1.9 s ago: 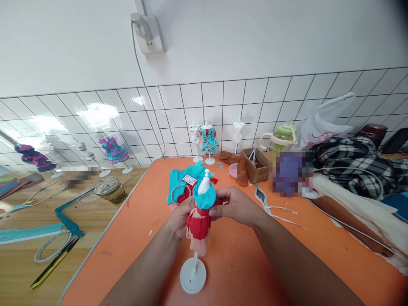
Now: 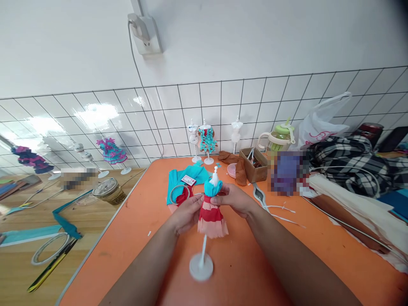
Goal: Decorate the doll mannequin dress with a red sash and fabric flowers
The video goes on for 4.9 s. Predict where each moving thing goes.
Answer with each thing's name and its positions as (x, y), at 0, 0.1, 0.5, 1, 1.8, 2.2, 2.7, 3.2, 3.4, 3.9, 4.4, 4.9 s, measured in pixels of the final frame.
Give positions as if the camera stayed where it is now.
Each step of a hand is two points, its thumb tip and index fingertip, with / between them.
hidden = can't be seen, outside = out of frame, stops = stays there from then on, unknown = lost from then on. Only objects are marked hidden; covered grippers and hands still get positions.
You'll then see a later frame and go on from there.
left hand: (206, 198)/(213, 198) (200, 192)/(207, 192) (210, 207)/(211, 191) (212, 199)/(211, 189) (214, 210)/(217, 206) (212, 189)/(213, 188) (199, 213)/(205, 211) (199, 221)/(208, 218) (199, 221)/(208, 219) (200, 221)/(209, 219) (196, 219)/(205, 218) (195, 221)/(204, 219)
right hand: (212, 202)/(210, 196) (213, 198)/(211, 193) (211, 197)/(210, 193) (212, 197)/(209, 190) (251, 215)/(247, 213) (312, 217)/(313, 214) (290, 217)/(288, 212) (288, 203)/(278, 194) (285, 205)/(280, 203) (284, 204)/(281, 202) (264, 167)/(256, 167) (266, 163)/(257, 158)

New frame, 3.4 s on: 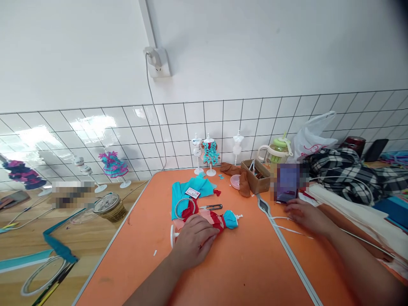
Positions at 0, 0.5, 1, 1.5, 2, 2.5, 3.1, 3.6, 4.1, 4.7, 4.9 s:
small piece of white tape: hidden hidden hidden hidden hidden (238, 239) (223, 236) (205, 219) (213, 224) (211, 223) (216, 227)
left hand: (212, 235)/(221, 233) (213, 235)/(223, 233) (209, 233)/(218, 231) (208, 235)/(217, 233) (214, 238)/(222, 235) (229, 250)/(231, 235) (222, 245)/(224, 250) (205, 220)/(210, 230) (214, 229)/(218, 231) stops
right hand: (292, 215)/(287, 213) (291, 214)/(287, 212) (271, 178)/(263, 178) (271, 174)/(262, 169) (271, 211)/(277, 220) (246, 236)/(248, 244) (232, 239)/(231, 248) (242, 235)/(225, 232) (275, 216)/(267, 209) (264, 214)/(264, 212) (230, 235)/(222, 229)

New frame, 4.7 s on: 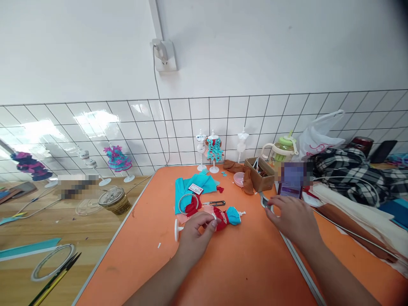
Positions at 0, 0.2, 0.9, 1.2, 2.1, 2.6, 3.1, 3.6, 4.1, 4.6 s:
small piece of white tape: (215, 218) (220, 221) (222, 226) (220, 230) (222, 231) (223, 231) (227, 236) (225, 232) (226, 227) (226, 226)
left hand: (216, 221)/(219, 226) (217, 221)/(220, 227) (219, 231)/(224, 233) (218, 232)/(219, 237) (219, 234)/(222, 243) (220, 233)/(222, 244) (224, 238)/(231, 244) (226, 235)/(232, 238) (226, 236)/(228, 230) (225, 235)/(227, 237)
right hand: (267, 211)/(267, 209) (234, 230)/(227, 224) (227, 227)/(225, 229) (226, 231)/(220, 231) (228, 233)/(225, 233) (229, 233)/(224, 233) (230, 233)/(229, 235) (265, 170)/(262, 175) (265, 170)/(265, 171) (230, 224)/(220, 226)

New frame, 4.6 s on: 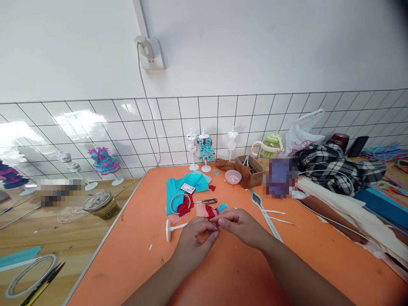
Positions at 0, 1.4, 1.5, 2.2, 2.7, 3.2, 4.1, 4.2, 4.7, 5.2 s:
doll mannequin in teal, red and pink dress: (209, 212) (213, 218) (213, 218) (215, 218) (216, 221) stops
left hand: (216, 232)/(218, 234) (221, 221)/(217, 215) (221, 222)/(217, 215) (223, 221)/(219, 210) (223, 225)/(223, 216) stops
right hand: (219, 221)/(211, 224) (222, 211)/(224, 203) (223, 211)/(224, 202) (223, 211)/(222, 202) (223, 212)/(222, 208) (226, 205)/(221, 201) (224, 209)/(216, 212) (224, 211)/(216, 212) (221, 209)/(216, 212) (223, 212)/(216, 213)

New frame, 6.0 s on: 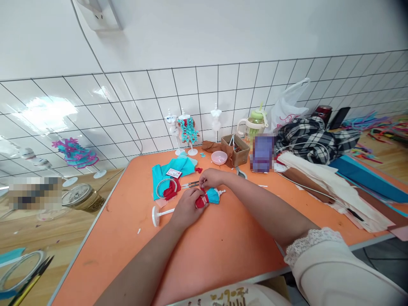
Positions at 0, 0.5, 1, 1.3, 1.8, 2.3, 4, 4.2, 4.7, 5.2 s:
doll mannequin in teal, red and pink dress: (200, 201) (200, 201) (199, 202) (199, 201) (196, 201) (194, 200) (190, 187) (187, 187) (200, 195) (195, 195)
left hand: (206, 203)/(206, 197) (207, 203)/(206, 196) (207, 203)/(206, 198) (208, 203)/(205, 199) (206, 203)/(203, 196) (202, 200)/(202, 195) (200, 213)/(170, 170) (188, 202)/(175, 175) (200, 206)/(191, 189) (191, 189)/(186, 199)
right hand: (204, 188)/(201, 190) (205, 189)/(205, 192) (208, 192)/(206, 195) (209, 195)/(206, 198) (212, 195)/(205, 194) (213, 195)/(204, 195) (212, 178)/(204, 150) (221, 194)/(208, 162) (258, 188)/(252, 181) (207, 202)/(201, 194)

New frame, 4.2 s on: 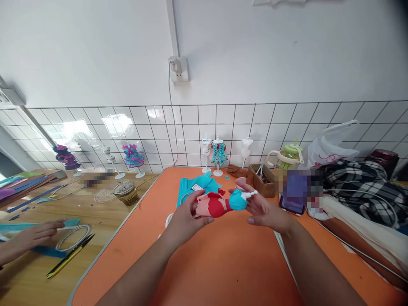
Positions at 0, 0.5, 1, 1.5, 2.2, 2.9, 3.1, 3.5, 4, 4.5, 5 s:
doll mannequin in teal, red and pink dress: (216, 205) (223, 216) (218, 215) stops
small piece of white tape: hidden hidden hidden hidden hidden (278, 230) (243, 233) (228, 241) (228, 244) (227, 228) (222, 224)
left hand: (214, 219)/(205, 191) (220, 229)/(214, 208) (214, 208)/(208, 217) (211, 211)/(208, 218) (209, 213)/(210, 210) (212, 219)/(215, 217) (221, 233)/(226, 221) (223, 240)/(228, 244) (229, 239)/(230, 248) (224, 236)/(230, 227) (221, 231)/(227, 223)
right hand: (247, 221)/(237, 186) (288, 229)/(281, 219) (228, 226)/(223, 216) (228, 227)/(222, 213) (291, 225)/(293, 227) (279, 216)/(279, 221) (250, 231)/(252, 234) (232, 242)/(235, 247) (233, 258)/(224, 259) (279, 218)/(274, 205) (276, 224)/(277, 219)

